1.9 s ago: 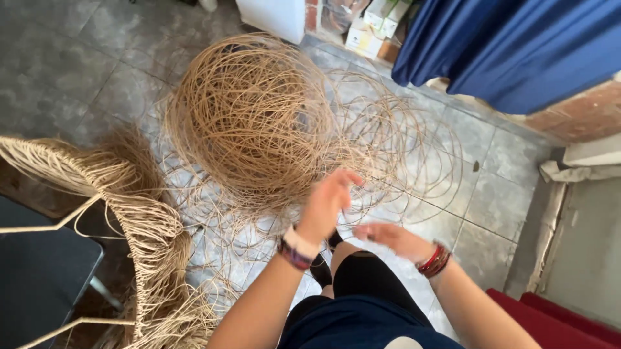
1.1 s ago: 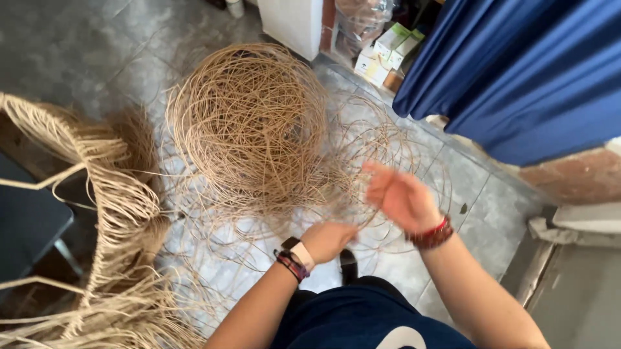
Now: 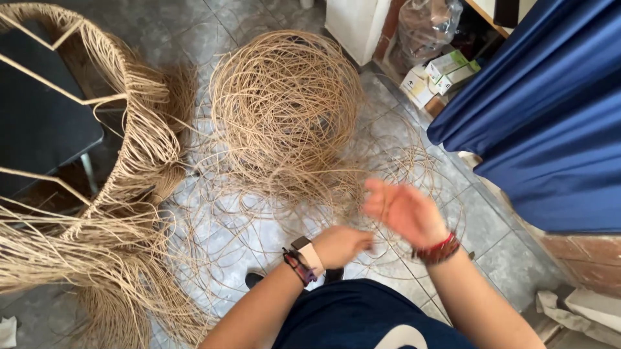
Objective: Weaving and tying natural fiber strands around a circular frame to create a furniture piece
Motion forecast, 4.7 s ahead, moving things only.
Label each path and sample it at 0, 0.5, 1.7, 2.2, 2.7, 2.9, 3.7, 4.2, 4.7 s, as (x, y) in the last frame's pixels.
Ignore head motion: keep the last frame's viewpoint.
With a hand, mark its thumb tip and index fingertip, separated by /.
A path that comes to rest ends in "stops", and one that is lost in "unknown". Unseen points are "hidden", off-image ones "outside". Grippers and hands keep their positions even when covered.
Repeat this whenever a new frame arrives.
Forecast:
tan fiber strand: (376, 225) (373, 209) (361, 211) (352, 179) (328, 205) (328, 211) (330, 193) (228, 206) (132, 221)
left hand: (366, 238)/(371, 241) (361, 228)/(374, 223) (351, 233)/(357, 230) (353, 208)/(354, 211) (311, 180)/(324, 157) (309, 179)/(327, 174) (320, 213)/(317, 188) (231, 222)/(210, 187) (102, 256)/(90, 227)
right hand: (394, 188)/(365, 191) (380, 193)/(357, 189) (387, 178)/(363, 176) (357, 184)/(337, 175) (338, 214)/(328, 218) (339, 221)/(338, 238) (344, 199)/(348, 199) (234, 201)/(241, 201) (154, 210)/(162, 210)

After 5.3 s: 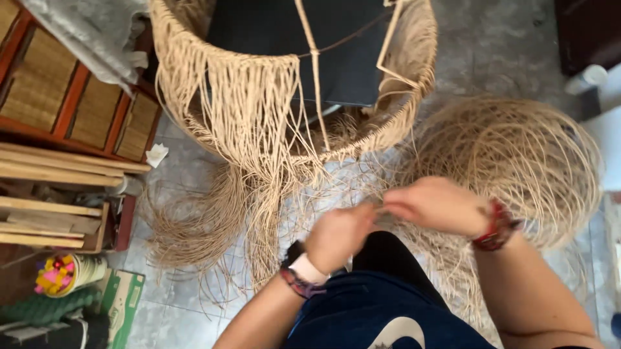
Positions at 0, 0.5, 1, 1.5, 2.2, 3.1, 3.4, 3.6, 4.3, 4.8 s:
tan fiber strand: (378, 206) (359, 147) (347, 112) (312, 96) (280, 31) (322, 75) (317, 62) (316, 73) (318, 98) (317, 102)
left hand: (364, 222)/(362, 203) (347, 165)/(343, 166) (338, 128)/(339, 129) (284, 122)/(290, 122) (317, 95)/(305, 67) (317, 75)/(319, 70) (312, 62)/(306, 56) (326, 86)/(321, 82) (325, 92)/(330, 90) (345, 130)/(353, 135)
right hand: (393, 205)/(398, 207) (370, 144)/(368, 147) (369, 98)/(354, 102) (350, 73)/(337, 81) (302, 26)/(289, 18) (329, 87)/(327, 86) (324, 63)/(321, 61) (327, 77)/(325, 84) (320, 77)/(322, 79) (314, 76)/(315, 83)

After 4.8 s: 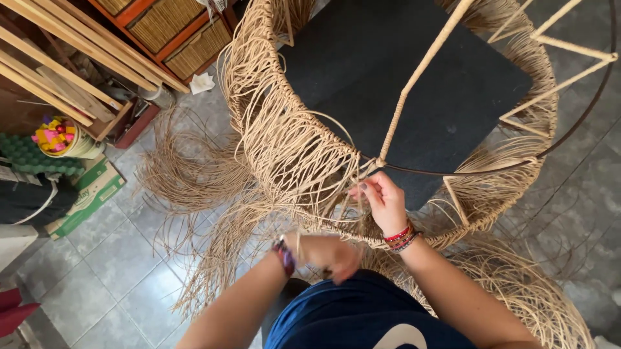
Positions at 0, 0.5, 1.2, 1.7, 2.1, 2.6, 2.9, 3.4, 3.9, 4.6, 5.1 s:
tan fiber strand: (345, 208) (357, 240) (368, 244) (345, 207) (343, 204) (346, 192) (349, 193) (337, 211) (354, 190) (360, 158) (353, 192)
left hand: (352, 256)/(356, 267) (356, 222)/(361, 243) (352, 228)/(365, 214) (338, 240)/(337, 240) (356, 216)/(355, 219) (343, 213)/(352, 212) (347, 203)/(352, 212) (334, 211)/(335, 214) (353, 180)/(357, 176) (371, 101)/(360, 106) (350, 208)/(358, 217)
right hand: (360, 182)/(358, 189) (359, 187)/(357, 185) (360, 185)/(360, 182) (362, 184)/(361, 181) (360, 184)/(360, 181) (360, 183)/(360, 180) (359, 183)/(359, 181) (358, 184)/(358, 183) (362, 186)/(361, 184) (369, 199)/(360, 206) (351, 229)/(355, 232)

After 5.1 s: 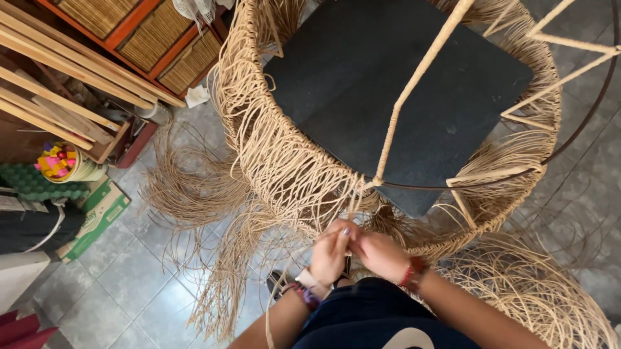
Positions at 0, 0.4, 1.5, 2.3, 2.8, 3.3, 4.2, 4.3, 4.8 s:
tan fiber strand: (351, 208) (332, 205) hidden hidden hidden hidden hidden hidden hidden
left hand: (348, 227)/(358, 236) (309, 222)/(326, 214) outside outside outside outside outside outside outside
right hand: (353, 246)/(356, 248) (355, 178)/(359, 175) outside outside outside outside outside outside outside

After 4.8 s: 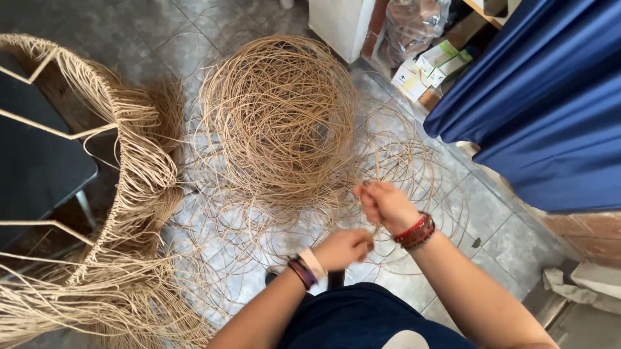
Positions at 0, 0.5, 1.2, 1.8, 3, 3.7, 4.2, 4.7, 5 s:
tan fiber strand: (376, 225) (371, 192) (388, 228) (379, 219) (340, 211) (345, 211) (303, 222) (234, 251) (181, 271)
left hand: (372, 240)/(372, 236) (373, 206)/(377, 214) (375, 264)/(387, 263) (382, 245)/(381, 253) (316, 190)/(326, 179) (344, 231)/(338, 231) (241, 270)/(233, 261) (190, 309)/(180, 310) (167, 300)/(172, 296)
right hand: (365, 188)/(357, 195) (366, 216)/(355, 203) (380, 173)/(360, 174) (373, 171)/(353, 174) (356, 224)/(353, 241) (374, 219)/(369, 222) (388, 196)/(394, 203) (300, 215)/(302, 216) (197, 264)/(209, 259)

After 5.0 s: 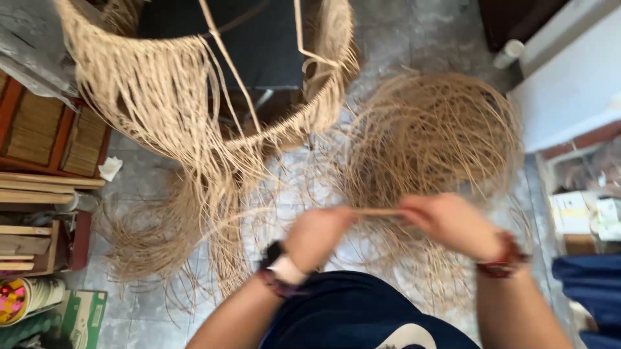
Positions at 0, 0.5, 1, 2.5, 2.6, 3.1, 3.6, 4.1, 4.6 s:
tan fiber strand: (374, 211) (288, 147) (240, 112) (234, 60) (205, 29) (225, 62) (235, 57) (228, 47) (225, 58)
left hand: (344, 222)/(343, 222) (250, 163)/(249, 176) (201, 136)/(200, 146) (194, 52)/(178, 39) (205, 48)/(211, 38) (238, 78)/(234, 78) (226, 54)/(229, 47) (223, 46)/(216, 46) (233, 68)/(239, 78)
right hand: (399, 219)/(404, 222) (331, 145)/(333, 152) (278, 89)/(281, 96) (246, 28)/(239, 36) (225, 10)/(218, 19) (217, 41)/(209, 40) (245, 66)/(243, 68) (232, 44)/(226, 44) (224, 53)/(225, 54)

